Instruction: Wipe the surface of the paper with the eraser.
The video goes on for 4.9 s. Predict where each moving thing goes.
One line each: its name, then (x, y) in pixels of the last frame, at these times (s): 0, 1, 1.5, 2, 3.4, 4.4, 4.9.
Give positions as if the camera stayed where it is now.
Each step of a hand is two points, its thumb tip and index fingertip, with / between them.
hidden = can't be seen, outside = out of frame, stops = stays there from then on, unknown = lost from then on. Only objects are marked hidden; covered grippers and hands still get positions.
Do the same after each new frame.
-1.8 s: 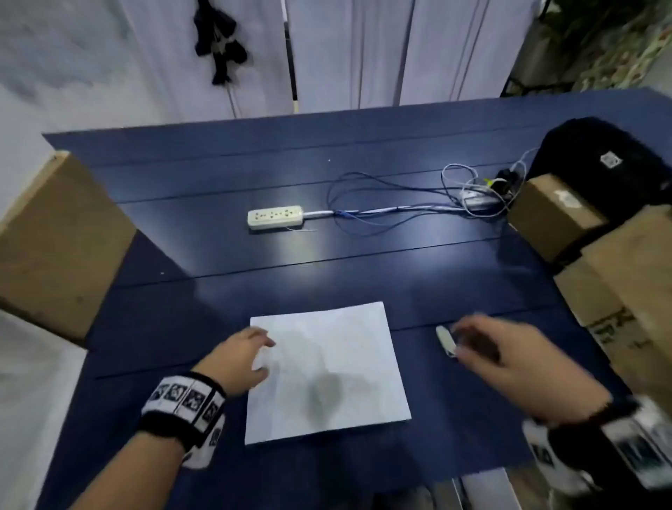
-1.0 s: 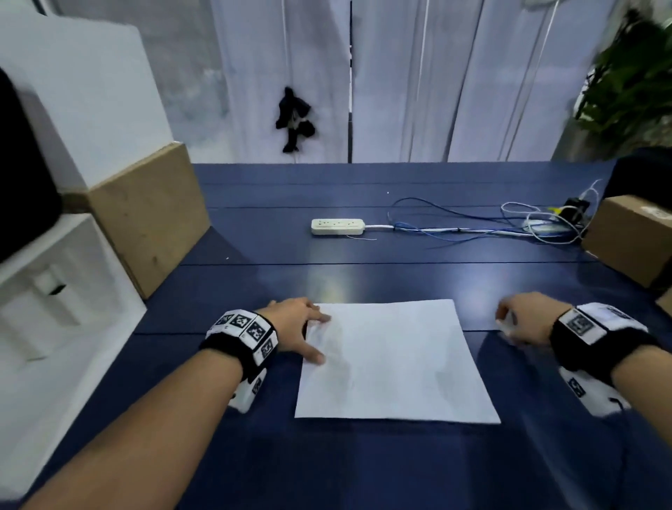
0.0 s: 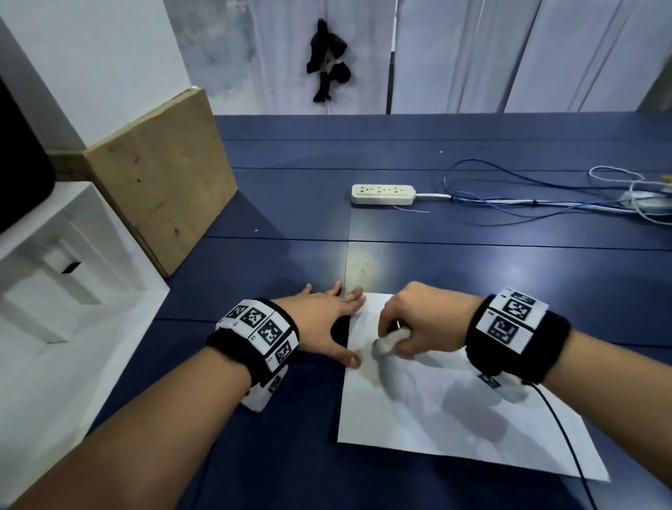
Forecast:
white eraser: (390, 342) (378, 299) (378, 329) (385, 346) (389, 305) (395, 338) (399, 355)
left hand: (358, 363)/(364, 293) (359, 371)/(359, 280) (355, 372)/(357, 287) stops
right hand: (397, 349)/(385, 339) (379, 305)/(375, 293) (383, 334)/(374, 324) (390, 357)/(376, 348) (386, 312)/(381, 301) (400, 346)/(386, 333) (403, 364)/(389, 354)

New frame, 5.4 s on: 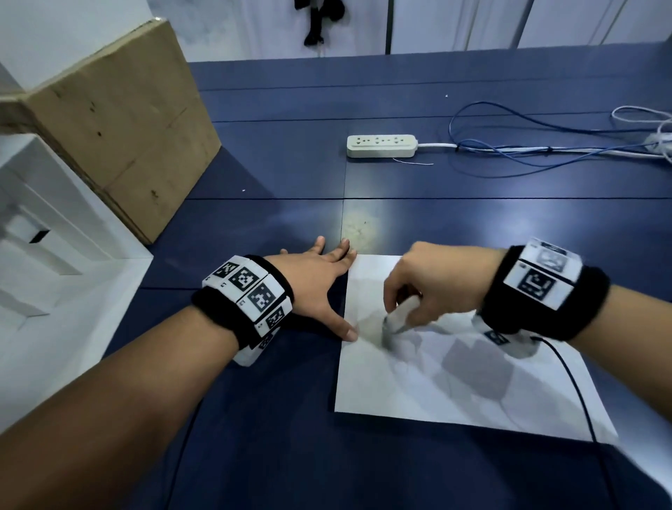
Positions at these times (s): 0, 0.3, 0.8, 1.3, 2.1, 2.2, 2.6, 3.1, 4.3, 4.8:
white eraser: (401, 314) (396, 284) (400, 264) (399, 298) (397, 267) (400, 310) (400, 292) (404, 307) (401, 254) (403, 260)
right hand: (404, 320)/(393, 312) (401, 289)/(394, 282) (402, 271)/(397, 266) (404, 304)/(393, 297) (399, 274)/(395, 267) (406, 314)/(392, 307) (404, 298)/(394, 290) (409, 313)/(398, 305) (402, 262)/(399, 256) (404, 265)/(401, 259)

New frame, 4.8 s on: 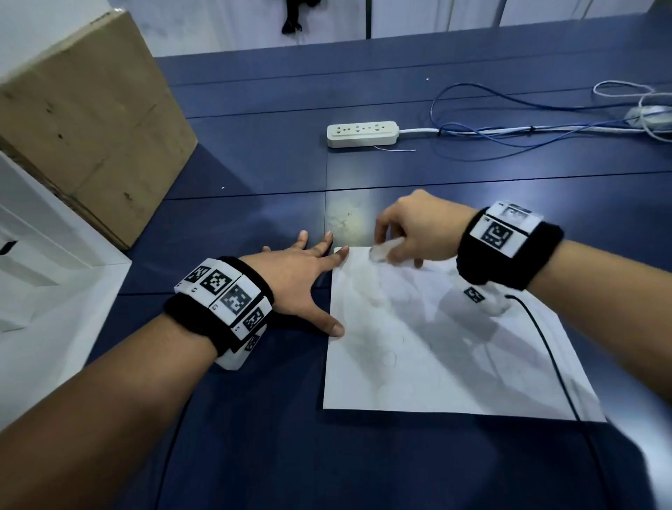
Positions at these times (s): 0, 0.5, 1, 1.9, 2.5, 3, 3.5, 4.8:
white eraser: (386, 250) (388, 262) (394, 295) (405, 303) (393, 274) (391, 254) (394, 247) (399, 250)
left hand: (343, 335)/(345, 248) (342, 335)/(344, 247) (342, 336)/(344, 247) (342, 336)/(344, 246) (343, 334)/(345, 244) (350, 336)/(356, 252) (360, 324)/(361, 256) (358, 324)/(358, 256)
right hand: (388, 256)/(385, 250) (393, 270)/(386, 263) (394, 301)/(390, 293) (410, 310)/(400, 303) (397, 282)/(392, 274) (394, 264)/(390, 257) (399, 255)/(392, 247) (403, 259)/(400, 251)

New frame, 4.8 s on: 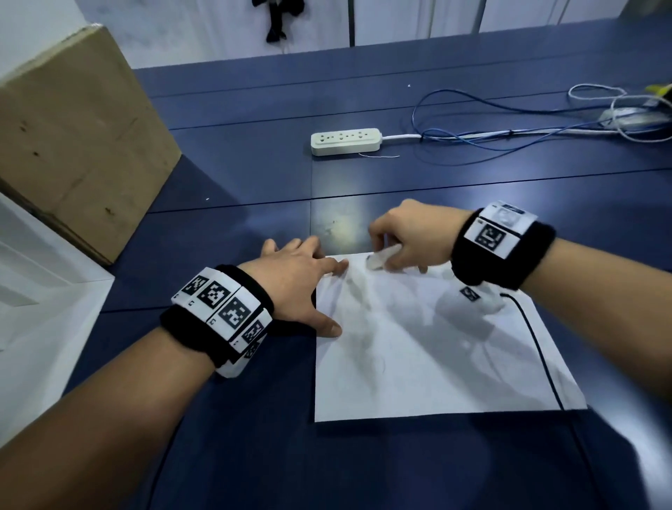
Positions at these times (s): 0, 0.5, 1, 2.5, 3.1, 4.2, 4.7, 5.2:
white eraser: (383, 257) (382, 251) (388, 271) (389, 276) (394, 265) (400, 268) (403, 256) (400, 258)
right hand: (388, 266)/(385, 258) (385, 259)/(388, 251) (393, 279)/(390, 270) (392, 283)/(391, 272) (399, 275)/(400, 266) (401, 279)/(403, 270) (406, 265)/(404, 256) (404, 267)/(402, 258)

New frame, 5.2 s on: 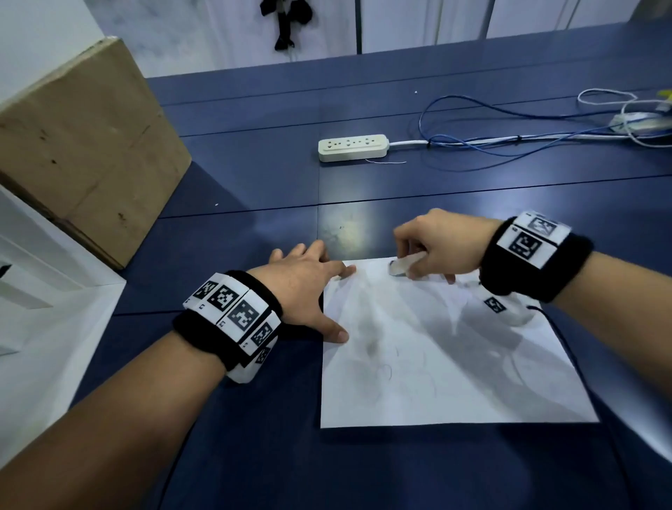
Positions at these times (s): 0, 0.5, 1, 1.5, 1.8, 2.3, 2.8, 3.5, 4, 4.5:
white eraser: (406, 264) (408, 275) (415, 294) (426, 315) (410, 268) (422, 319) (391, 363) (365, 402) (360, 349) (356, 360)
left hand: (350, 340)/(351, 269) (349, 340)/(350, 270) (348, 340)/(351, 269) (348, 344)/(348, 271) (345, 342)/(347, 271) (348, 345)/(340, 266) (343, 414)/(346, 314) (337, 428)/(338, 308) stops
right hand: (411, 273)/(409, 264) (415, 283)/(413, 275) (420, 303)/(418, 293) (418, 327)/(427, 310) (416, 279)/(416, 268) (419, 335)/(422, 317) (389, 376)/(386, 355) (366, 413)/(356, 399) (356, 354)/(350, 338) (356, 367)/(348, 355)

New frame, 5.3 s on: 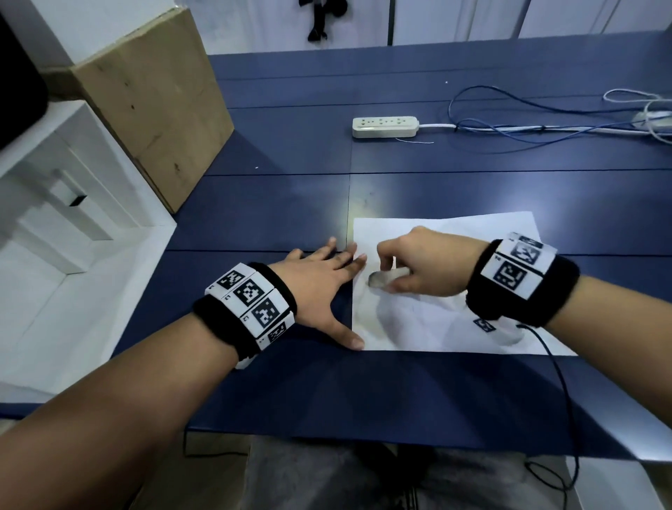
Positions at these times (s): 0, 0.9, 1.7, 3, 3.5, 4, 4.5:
white eraser: (387, 278) (398, 283) (399, 274) (405, 268) (405, 277) (406, 296) (415, 327)
right hand: (383, 284)/(381, 269) (397, 292)/(393, 279) (395, 281)/(393, 268) (402, 276)/(400, 263) (407, 285)/(403, 274) (410, 303)/(407, 292) (422, 333)/(413, 323)

